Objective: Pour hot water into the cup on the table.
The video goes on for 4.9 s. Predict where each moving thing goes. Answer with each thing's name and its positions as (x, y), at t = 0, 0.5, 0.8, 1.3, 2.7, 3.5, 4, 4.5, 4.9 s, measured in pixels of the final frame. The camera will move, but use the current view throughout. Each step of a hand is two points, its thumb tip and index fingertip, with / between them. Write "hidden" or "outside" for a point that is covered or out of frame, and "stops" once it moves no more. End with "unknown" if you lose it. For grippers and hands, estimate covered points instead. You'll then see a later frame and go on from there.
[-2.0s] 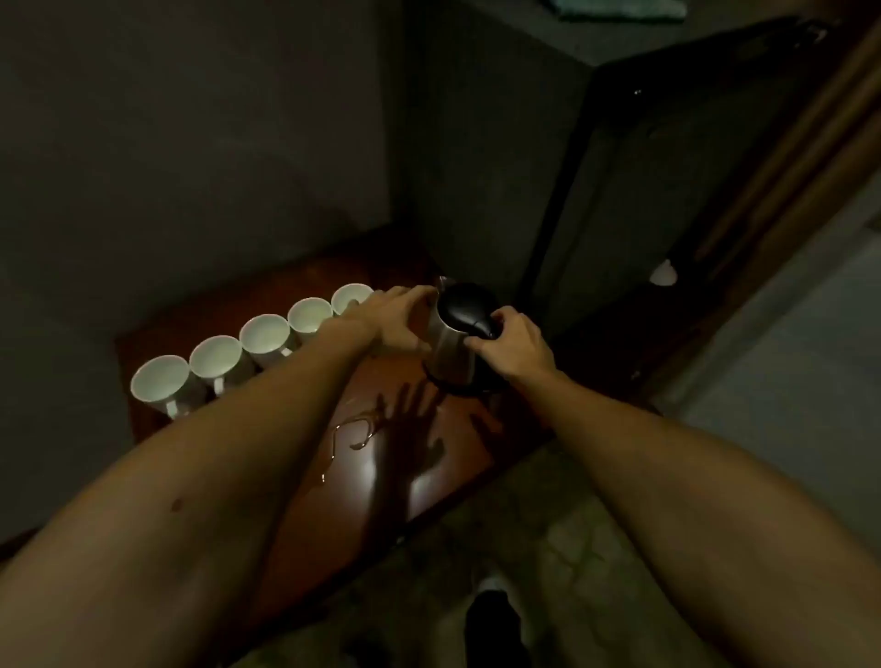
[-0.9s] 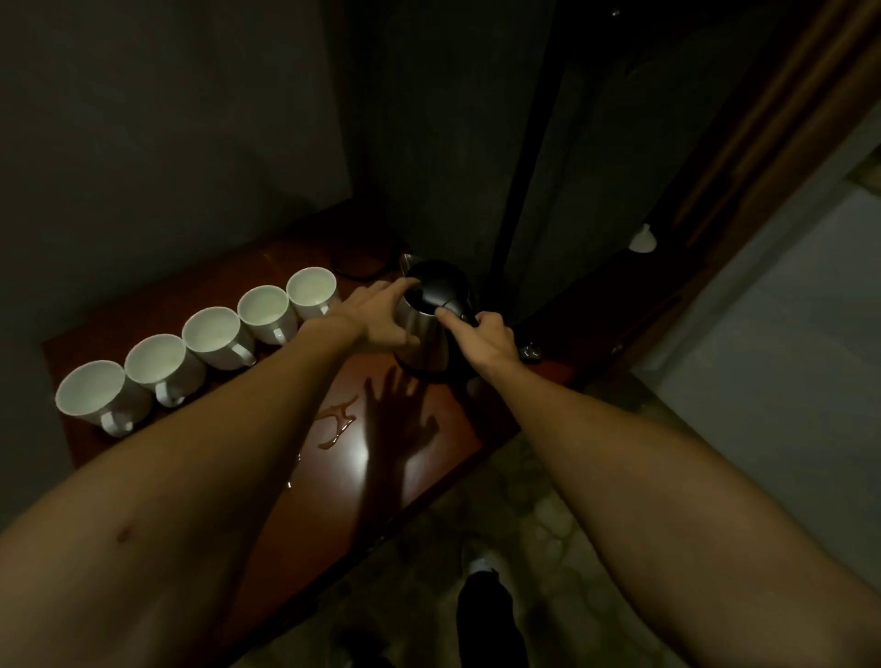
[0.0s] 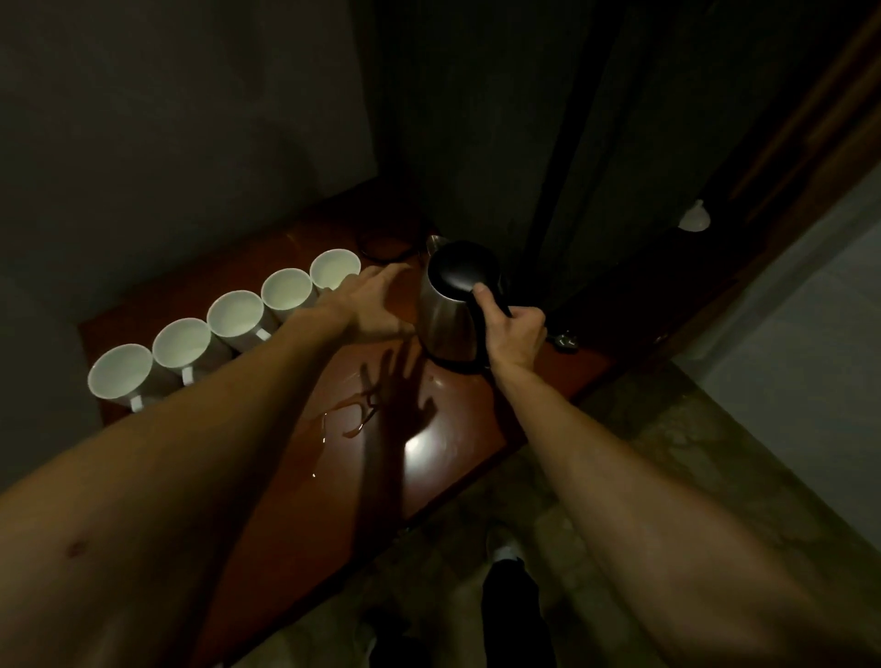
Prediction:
stainless steel kettle with black lid: (458, 303) (428, 302) (378, 293) (378, 294) (397, 294) stops
left hand: (420, 331)/(407, 264) (380, 315)/(376, 240) (262, 297)/(254, 193) (280, 273)/(263, 188) (306, 274)/(275, 218) (302, 278)/(270, 222) (294, 280)/(266, 223) (296, 283)/(266, 230) (296, 285)/(269, 236)
right hand: (477, 290)/(493, 332) (455, 284)/(478, 333) (406, 249)/(434, 315) (410, 258)/(434, 306) (410, 258)/(441, 295) (399, 252)/(432, 285) (395, 252)/(428, 284) (394, 251)/(427, 279) (387, 243)/(427, 273)

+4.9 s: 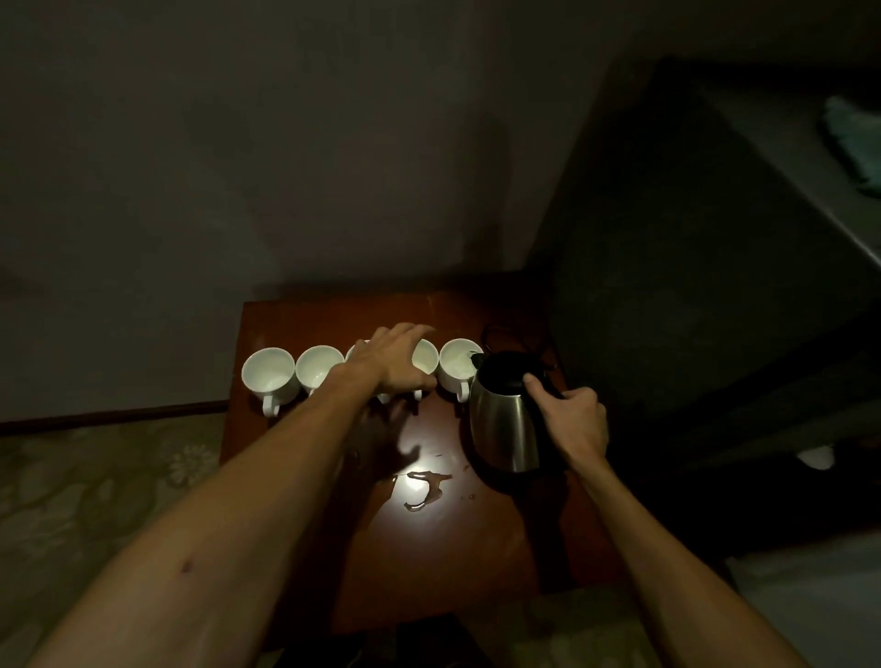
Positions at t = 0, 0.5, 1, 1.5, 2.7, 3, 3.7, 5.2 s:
left hand: (438, 380)/(433, 325) (439, 382)/(435, 329) (438, 381)/(433, 328) (430, 386)/(424, 332) (434, 389)/(429, 337) (432, 389)/(428, 337) (431, 392)/(427, 339) (425, 397)/(421, 343)

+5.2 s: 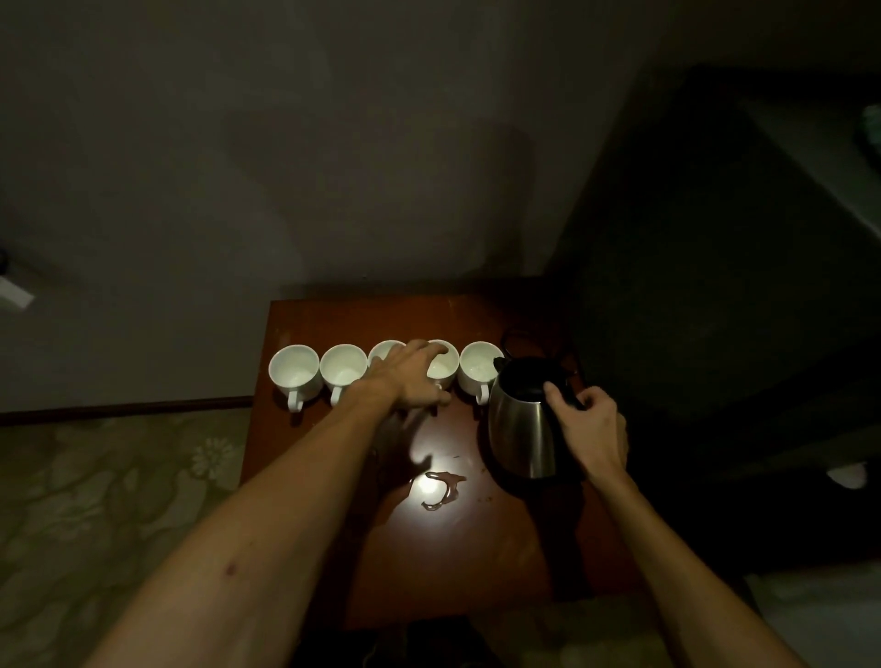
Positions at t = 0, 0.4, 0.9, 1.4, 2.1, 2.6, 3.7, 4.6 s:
right hand: (547, 383)/(568, 407) (546, 380)/(574, 384) (545, 377)/(573, 379) (545, 372)/(570, 373) stops

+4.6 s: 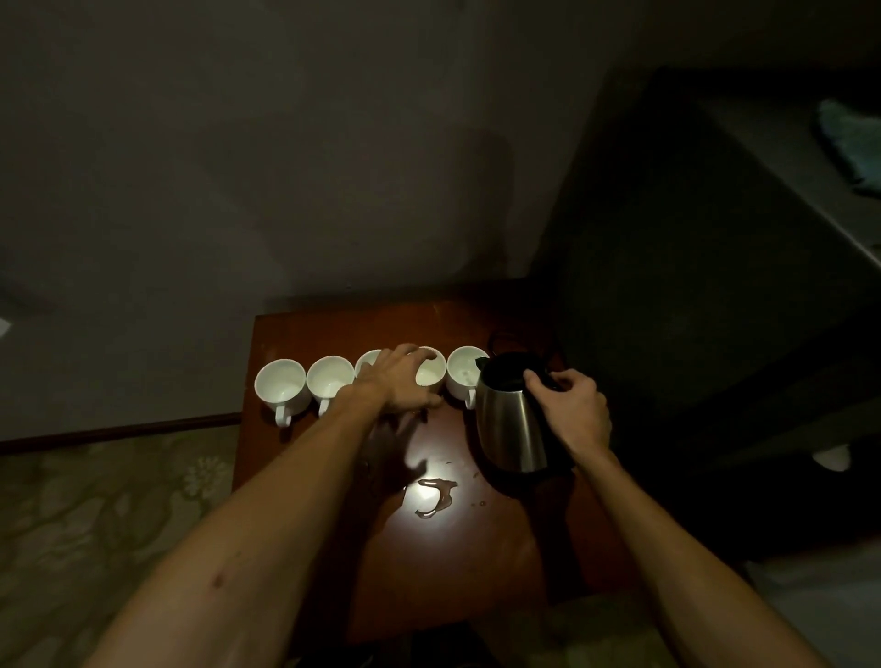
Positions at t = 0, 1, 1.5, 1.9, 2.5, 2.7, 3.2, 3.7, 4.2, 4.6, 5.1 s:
stainless steel kettle with black lid: (513, 410) (514, 411) (514, 410) (513, 411) (513, 410) (513, 410) (514, 411) (522, 420) (513, 438) (454, 452) (431, 434)
left hand: (442, 399)/(431, 349) (439, 400)/(430, 351) (437, 399)/(427, 351) (434, 400)/(425, 352) (438, 401)/(432, 352) (438, 402)/(432, 352) (438, 402)/(432, 352) (427, 406)/(420, 356) (413, 403)/(407, 346) (367, 415)/(378, 357) (350, 395)/(362, 337)
right hand: (527, 370)/(551, 375) (529, 368)/(554, 373) (529, 368)/(553, 374) (526, 367)/(552, 372) (529, 366)/(554, 372) (530, 366)/(554, 371) (530, 367)/(555, 371) (549, 387)/(571, 385) (550, 416)/(569, 411) (491, 431)/(517, 431) (461, 403)/(490, 404)

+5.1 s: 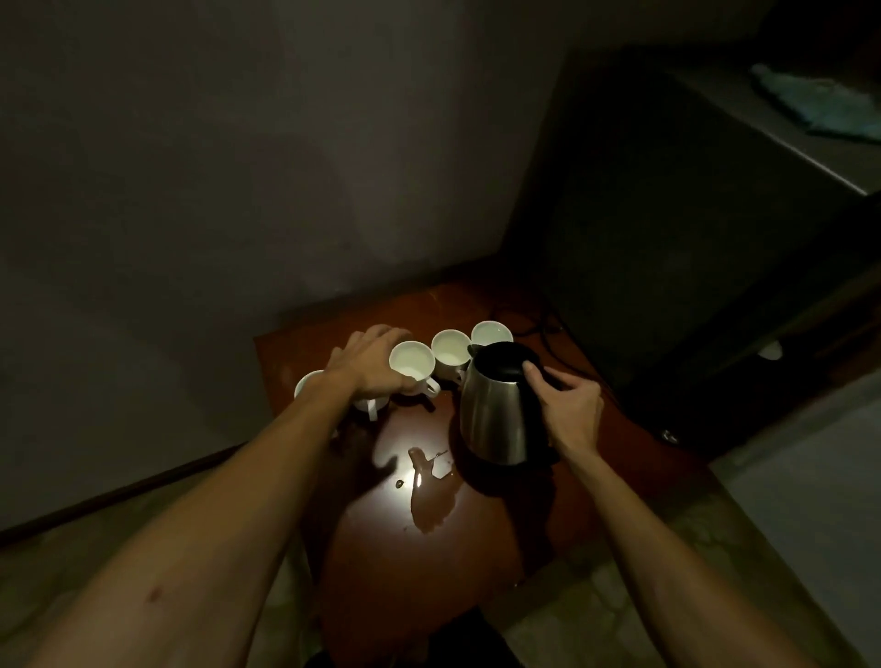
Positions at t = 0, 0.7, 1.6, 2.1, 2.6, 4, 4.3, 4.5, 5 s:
left hand: (420, 384)/(410, 328) (420, 389)/(405, 337) (436, 387)/(417, 325) (437, 388)/(418, 329) (439, 388)/(418, 329) (435, 386)/(418, 326) (434, 385)/(424, 325) (434, 385)/(422, 325) (441, 387)/(419, 326)
right hand: (527, 366)/(542, 363) (513, 358)/(532, 360) (509, 354)/(531, 356) (503, 352)/(527, 356) (501, 352)/(524, 358) (497, 350)/(516, 359) stops

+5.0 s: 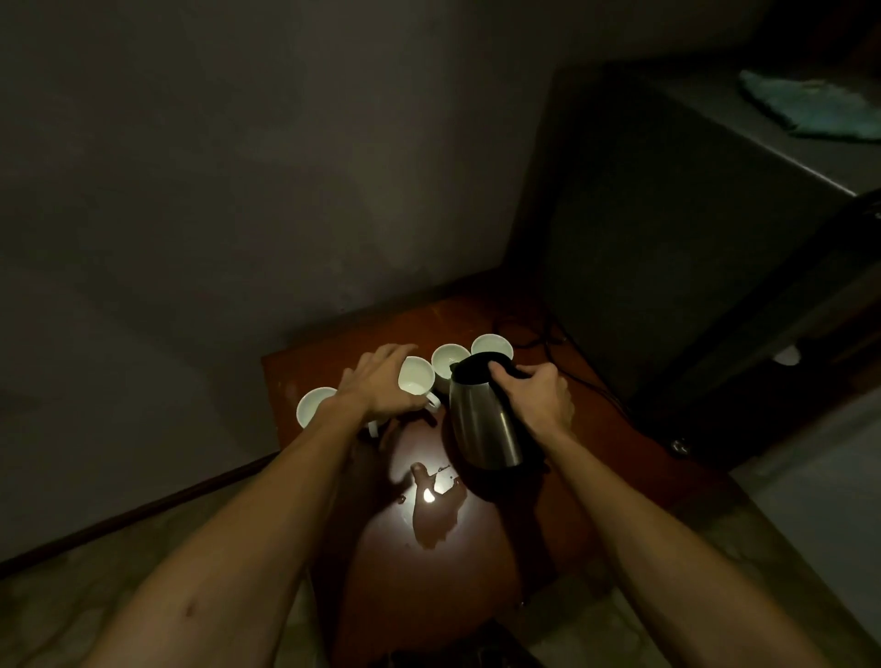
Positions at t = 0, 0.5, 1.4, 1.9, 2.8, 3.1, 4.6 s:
left hand: (435, 401)/(414, 342) (433, 402)/(412, 344) (432, 403)/(411, 349) (432, 403)/(409, 348) (413, 391)/(402, 336) (414, 393)/(401, 336) (418, 401)/(401, 346)

